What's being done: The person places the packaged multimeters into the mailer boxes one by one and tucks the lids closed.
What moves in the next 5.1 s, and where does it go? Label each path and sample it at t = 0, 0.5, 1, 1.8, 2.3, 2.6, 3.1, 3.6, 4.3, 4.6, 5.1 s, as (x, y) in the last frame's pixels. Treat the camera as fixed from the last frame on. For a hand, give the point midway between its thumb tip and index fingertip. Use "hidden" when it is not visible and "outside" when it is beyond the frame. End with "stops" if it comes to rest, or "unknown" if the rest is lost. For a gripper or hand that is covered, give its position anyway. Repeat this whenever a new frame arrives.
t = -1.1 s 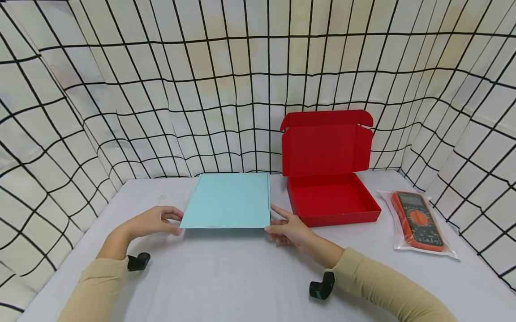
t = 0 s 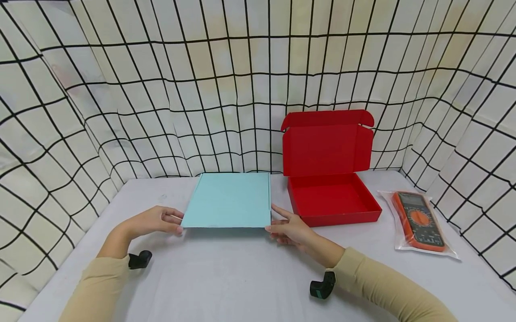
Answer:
left hand: (176, 223) (175, 223) (181, 211) (196, 208) stops
right hand: (259, 214) (259, 215) (258, 216) (252, 211) (249, 212) (249, 213) (247, 212) (249, 210) stops

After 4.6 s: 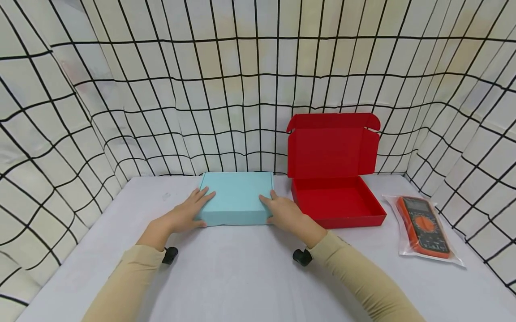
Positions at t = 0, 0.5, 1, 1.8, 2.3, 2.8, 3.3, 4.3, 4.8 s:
right hand: (253, 209) (255, 208) (254, 208) (255, 208) (259, 208) (276, 196) (306, 172) (380, 176) (400, 195)

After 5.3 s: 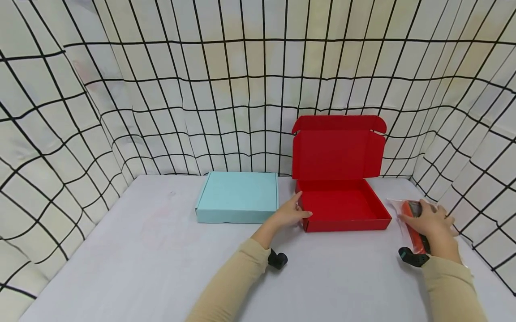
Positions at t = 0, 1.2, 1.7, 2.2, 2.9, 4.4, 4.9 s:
orange multimeter in plastic bag: (422, 226) (423, 224) (427, 223) (429, 214) (412, 198) (358, 190) (348, 192)
right hand: (400, 207) (403, 205) (406, 202) (407, 192) (382, 179) (329, 187) (320, 194)

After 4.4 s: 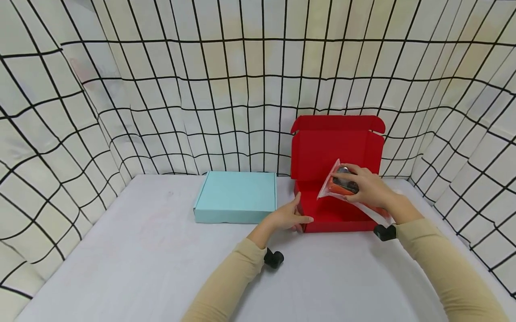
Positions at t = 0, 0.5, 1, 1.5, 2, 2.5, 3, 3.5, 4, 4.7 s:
orange multimeter in plastic bag: (357, 191) (346, 193) (341, 195) (336, 197) (333, 200) stops
right hand: (328, 187) (318, 194) (312, 198) (307, 202) (303, 205) (305, 207) (303, 203) (300, 203) (300, 202) (319, 199)

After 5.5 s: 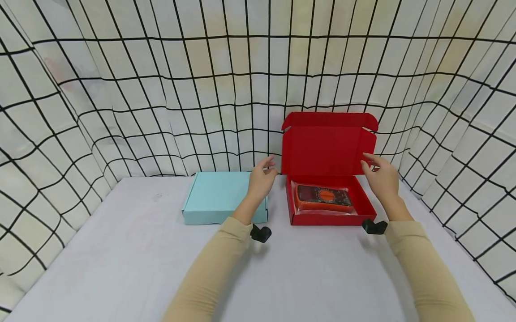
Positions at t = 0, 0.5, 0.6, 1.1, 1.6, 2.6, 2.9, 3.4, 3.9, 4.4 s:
red mailer box: (328, 174) (329, 174) (329, 175) (330, 174) (330, 175) (332, 178) (332, 180) (332, 182) (333, 185) (333, 187)
left hand: (266, 163) (269, 160) (270, 160) (274, 165) (276, 168) (281, 174) (280, 176) (281, 179) (281, 182) (282, 185)
right hand: (353, 158) (363, 152) (362, 152) (363, 154) (361, 157) (359, 165) (358, 168) (357, 172) (357, 174) (358, 177)

